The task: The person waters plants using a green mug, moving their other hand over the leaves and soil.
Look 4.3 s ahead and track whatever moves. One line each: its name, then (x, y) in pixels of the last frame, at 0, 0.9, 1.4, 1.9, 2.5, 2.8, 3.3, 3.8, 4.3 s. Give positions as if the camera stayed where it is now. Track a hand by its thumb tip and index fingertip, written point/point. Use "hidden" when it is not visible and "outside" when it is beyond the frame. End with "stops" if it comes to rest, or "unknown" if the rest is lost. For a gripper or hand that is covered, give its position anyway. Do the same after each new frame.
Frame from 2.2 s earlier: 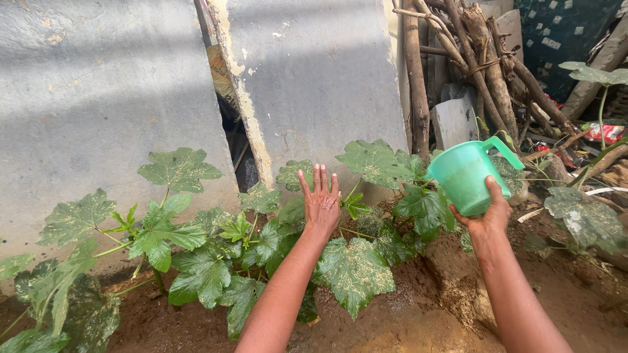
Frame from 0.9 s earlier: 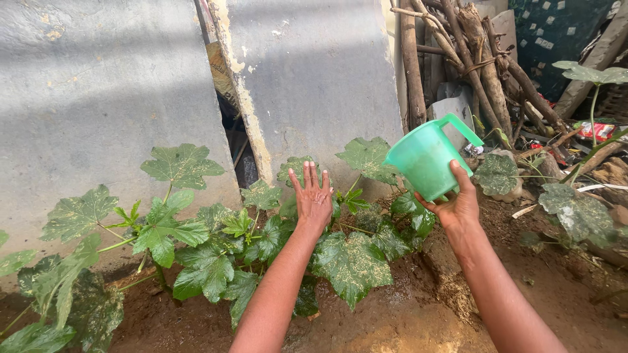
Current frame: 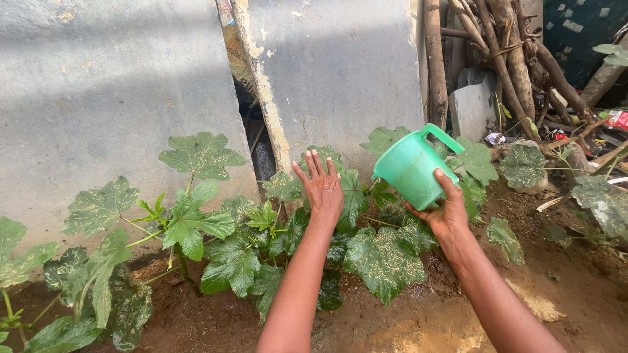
green plastic mug: (414, 170) (447, 132) (422, 145) (341, 164) (301, 179) (297, 179) (298, 175) (291, 165) (251, 159)
left hand: (337, 175)/(327, 157) (396, 182)/(381, 161) (324, 181)/(311, 161) (240, 218)/(228, 195) (243, 254)/(246, 224) (241, 274)/(246, 240) (246, 276)/(247, 241) (197, 251)/(185, 215) (132, 264)/(138, 239)
right hand: (436, 174)/(446, 176) (474, 135)/(476, 137) (464, 147)/(440, 146) (374, 165)/(366, 166) (330, 178)/(337, 174) (324, 180)/(335, 176) (319, 175)/(338, 172) (316, 164)/(324, 166) (279, 157)/(282, 155)

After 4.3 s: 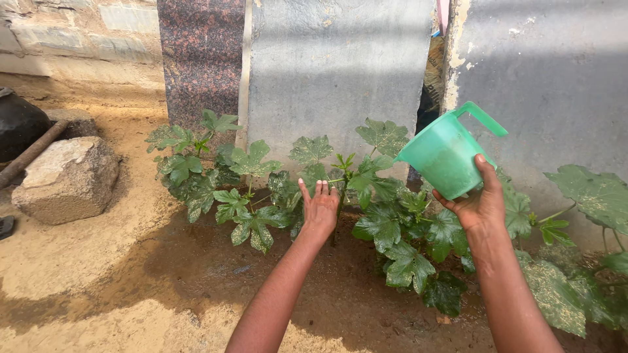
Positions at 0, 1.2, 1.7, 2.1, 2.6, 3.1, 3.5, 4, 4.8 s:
green plastic mug: (444, 155) (392, 156) (397, 146) (348, 141) (291, 161) (283, 170) (286, 172) (281, 167) (255, 121)
left hand: (323, 203)/(331, 189) (343, 223)/(347, 217) (320, 184)/(322, 182) (268, 167)/(268, 164) (254, 186)/(256, 185) (260, 196)/(266, 188) (263, 198)/(269, 188) (264, 196)/(269, 191) (262, 179)/(258, 168)
right hand: (477, 159)/(473, 161) (413, 158)/(421, 165) (416, 147)/(428, 150) (365, 140)/(374, 144) (302, 160)/(320, 162) (292, 169)/(310, 171) (293, 170)/(314, 177) (288, 164)/(310, 169) (258, 118)/(289, 123)

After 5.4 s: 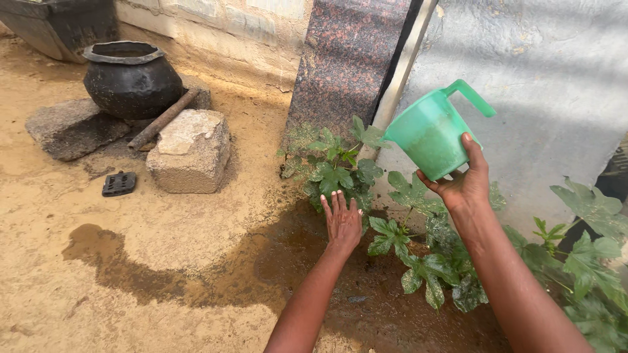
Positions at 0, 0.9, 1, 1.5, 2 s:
green plastic mug: (432, 133) (378, 141) (377, 141) (374, 142) (386, 136)
left hand: (358, 213)/(350, 200) (322, 218)/(323, 216) (321, 218)/(323, 212) (325, 220)/(327, 214) (336, 209)/(335, 215)
right hand: (465, 138)/(465, 144) (396, 143)/(411, 151) (395, 143)/(411, 151) (388, 145)/(411, 155) (412, 138)/(414, 145)

